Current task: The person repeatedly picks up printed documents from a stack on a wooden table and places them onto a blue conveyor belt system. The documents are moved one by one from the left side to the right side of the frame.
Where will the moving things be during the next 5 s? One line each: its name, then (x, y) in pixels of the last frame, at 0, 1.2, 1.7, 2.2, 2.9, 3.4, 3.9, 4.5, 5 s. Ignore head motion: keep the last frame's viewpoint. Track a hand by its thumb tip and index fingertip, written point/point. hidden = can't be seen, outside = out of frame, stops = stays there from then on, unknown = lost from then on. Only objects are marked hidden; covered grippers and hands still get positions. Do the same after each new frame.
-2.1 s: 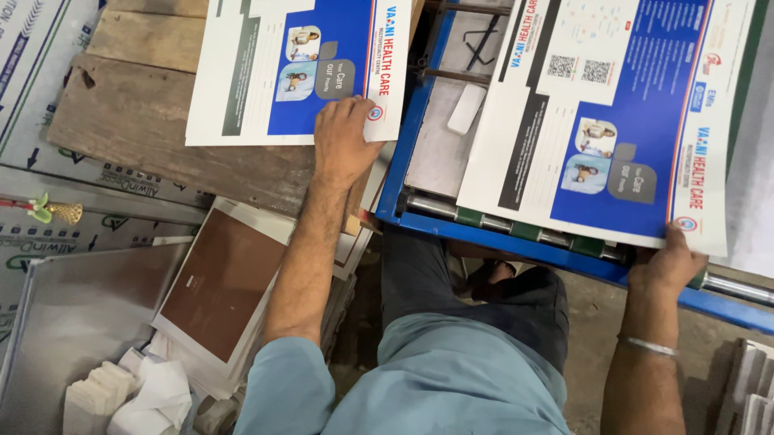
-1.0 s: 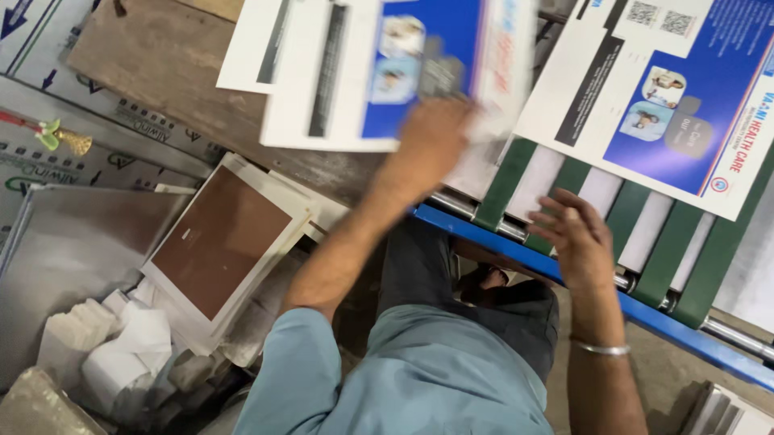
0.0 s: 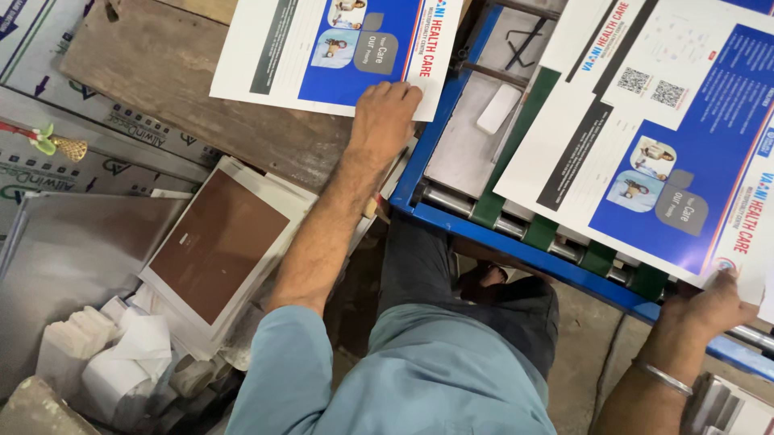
blue and white printed sheet: (659, 127) (648, 150) (666, 101) (693, 65) (693, 65) hidden hidden hidden hidden
blue and white printed sheet: (339, 34) (339, 34) (339, 34) (339, 34) (481, 61) (673, 105) (669, 129) (645, 158) (663, 122)
left hand: (406, 112)/(415, 95) (427, 127)/(407, 85) (418, 118)/(408, 89) (409, 126)/(402, 89) (513, 207)/(521, 157) (409, 114)/(413, 85) (421, 122)/(413, 95) (428, 125)/(414, 94) (410, 124)/(415, 93)
right hand: (728, 265)/(743, 251) (692, 278)/(706, 272) (696, 242)/(690, 232) (669, 261)/(660, 253) (572, 178)/(576, 157) (726, 236)/(747, 219) (721, 261)/(741, 251) (685, 296)/(701, 280) (701, 251)/(711, 244)

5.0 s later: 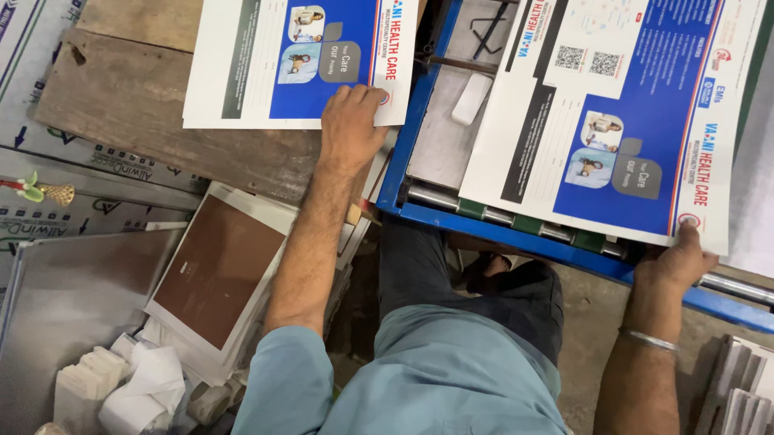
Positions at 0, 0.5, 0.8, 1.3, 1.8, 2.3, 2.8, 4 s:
blue and white printed sheet: (617, 97) (619, 55) (619, 55) (619, 55) (619, 55) (619, 55) (619, 55) hidden
blue and white printed sheet: (302, 39) (302, 39) (300, 46) (405, 73) (583, 86) (622, 102) (597, 141) (645, 48)
left hand: (382, 126)/(382, 95) (387, 123)/(375, 87) (371, 107)/(364, 81) (489, 211)/(495, 163) (392, 114)/(389, 82) (384, 120)/(387, 95) (397, 109)/(385, 93) (402, 124)/(381, 86)
right hand: (688, 219)/(698, 211) (666, 229)/(654, 221) (645, 222)/(634, 214) (520, 180)/(512, 162) (694, 208)/(709, 191) (713, 233)/(731, 220) (678, 272)/(690, 258) (687, 217)/(672, 216)

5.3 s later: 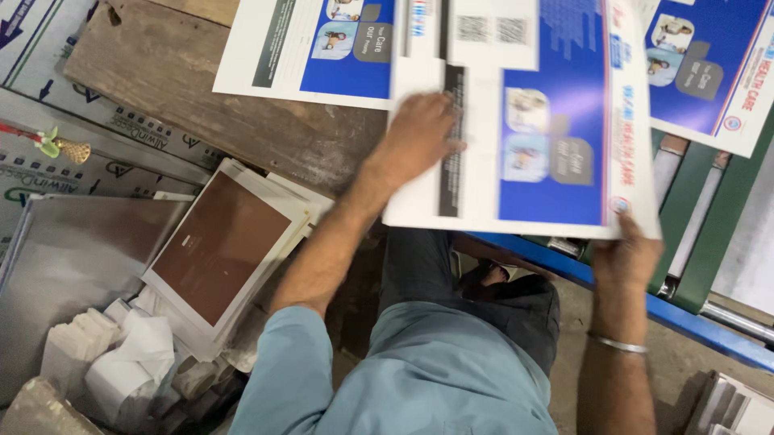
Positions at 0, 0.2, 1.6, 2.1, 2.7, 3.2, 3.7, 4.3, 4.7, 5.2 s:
blue and white printed sheet: (522, 91) (624, 107) (652, 127) (658, 88) (665, 53) (672, 32) (672, 32) hidden hidden hidden
blue and white printed sheet: (317, 34) (317, 34) (317, 34) (317, 34) (317, 34) (352, 16) (436, 52) (649, 72) (660, 112) (653, 121)
left hand: (465, 148)/(457, 110) (425, 118)/(421, 84) (422, 118)/(420, 86) (414, 115)/(415, 93) (422, 111)/(415, 90) (410, 115)/(405, 79) (510, 148)/(518, 119) (408, 107)/(420, 85) (408, 111)/(416, 83) (406, 107)/(414, 81)
right hand: (623, 207)/(630, 187) (697, 241)/(713, 225) (693, 261)/(708, 254) (706, 228)/(696, 216) (708, 187)/(700, 181) (692, 186)/(688, 184) (550, 124)/(538, 110) (718, 186)/(745, 191) (708, 234)/(732, 242) (687, 240)/(706, 244)

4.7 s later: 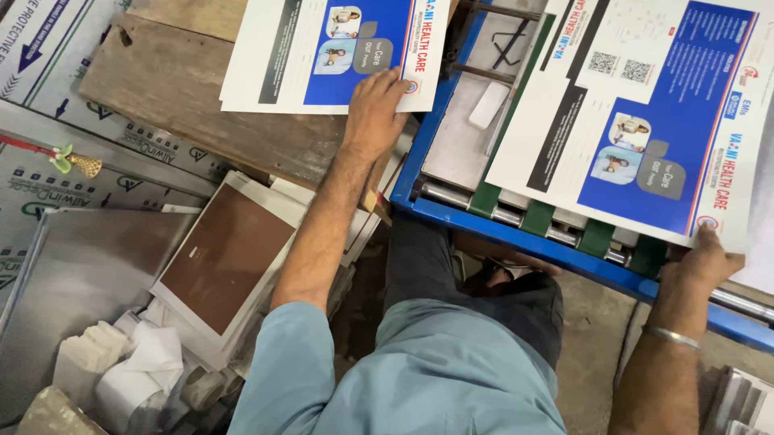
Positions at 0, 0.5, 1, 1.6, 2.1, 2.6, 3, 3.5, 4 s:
blue and white printed sheet: (641, 103) (629, 111) (645, 82) (698, 26) (698, 26) (698, 26) (698, 26) hidden hidden
blue and white printed sheet: (339, 34) (339, 34) (339, 34) (339, 34) (339, 34) (422, 31) (588, 57) (646, 100) (633, 115)
left hand: (402, 112)/(408, 85) (400, 108)/(406, 83) (399, 113)/(404, 94) (404, 113)/(403, 86) (399, 121)/(401, 91) (488, 130)/(502, 91) (432, 125)/(428, 79) (406, 113)/(413, 88) (420, 118)/(412, 90)
right hand: (707, 224)/(732, 232) (686, 232)/(706, 235) (699, 205)/(714, 201) (698, 188)/(692, 187) (666, 177)/(668, 174) (541, 137)/(525, 117) (675, 174)/(701, 156) (711, 230)/(738, 238) (699, 247)/(724, 252)

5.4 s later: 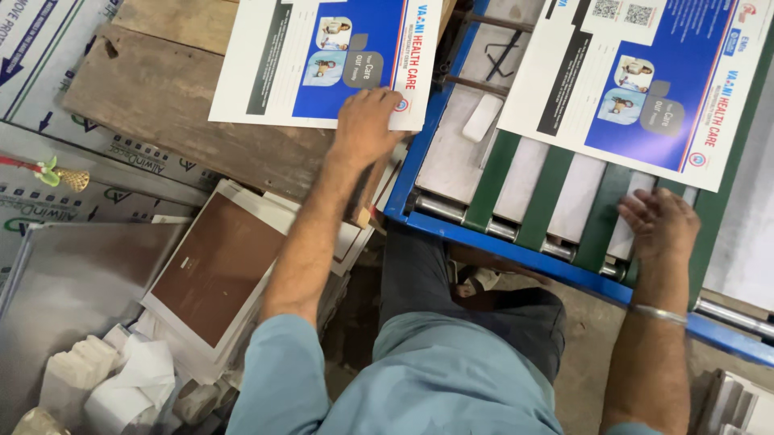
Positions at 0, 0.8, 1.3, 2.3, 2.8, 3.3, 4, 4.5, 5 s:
blue and white printed sheet: (329, 39) (527, 81) (637, 109) (619, 131) (629, 96) (645, 66) (645, 66) hidden hidden
blue and white printed sheet: hidden (331, 54) (331, 54) (331, 54) (331, 54) (283, 52) (530, 81) (630, 130) (623, 137)
left hand: (406, 128)/(398, 96) (457, 158)/(449, 107) (413, 119)/(419, 109) (435, 134)/(417, 107) (423, 136)/(418, 107) (371, 56)/(371, 44) (453, 148)/(438, 87) (421, 114)/(426, 101) (436, 131)/(426, 107)
right hand: (667, 190)/(660, 189) (628, 178)/(645, 155) (720, 227)/(742, 235) (694, 260)/(716, 264) (701, 217)/(708, 203) (643, 215)/(638, 210) (633, 185)/(652, 163) (710, 247)/(725, 250) (697, 259)/(719, 263)

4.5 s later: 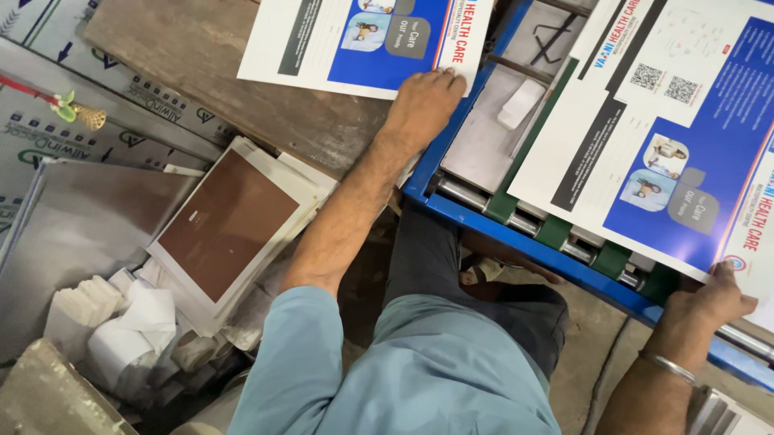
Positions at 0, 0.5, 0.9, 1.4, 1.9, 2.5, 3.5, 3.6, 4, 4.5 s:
blue and white printed sheet: (671, 133) (665, 140) (654, 163) (688, 127) (688, 80) stops
blue and white printed sheet: (369, 27) (369, 27) (369, 27) (369, 27) (369, 27) (440, 28) (673, 140) (652, 152) (622, 188) (633, 163)
left hand: (449, 94)/(456, 80) (463, 114)/(456, 88) (464, 112)/(450, 73) (436, 106)/(449, 84) (435, 112)/(449, 84) (506, 138)/(525, 101) (432, 84)/(432, 74) stops
right hand: (729, 263)/(744, 267) (713, 273)/(735, 280) (692, 300)/(709, 291) (710, 259)/(728, 257) (703, 253)/(694, 246) (586, 196)/(571, 174) (735, 278)/(756, 263) (719, 290)/(738, 275) (670, 326)/(682, 314) (684, 298)/(697, 287)

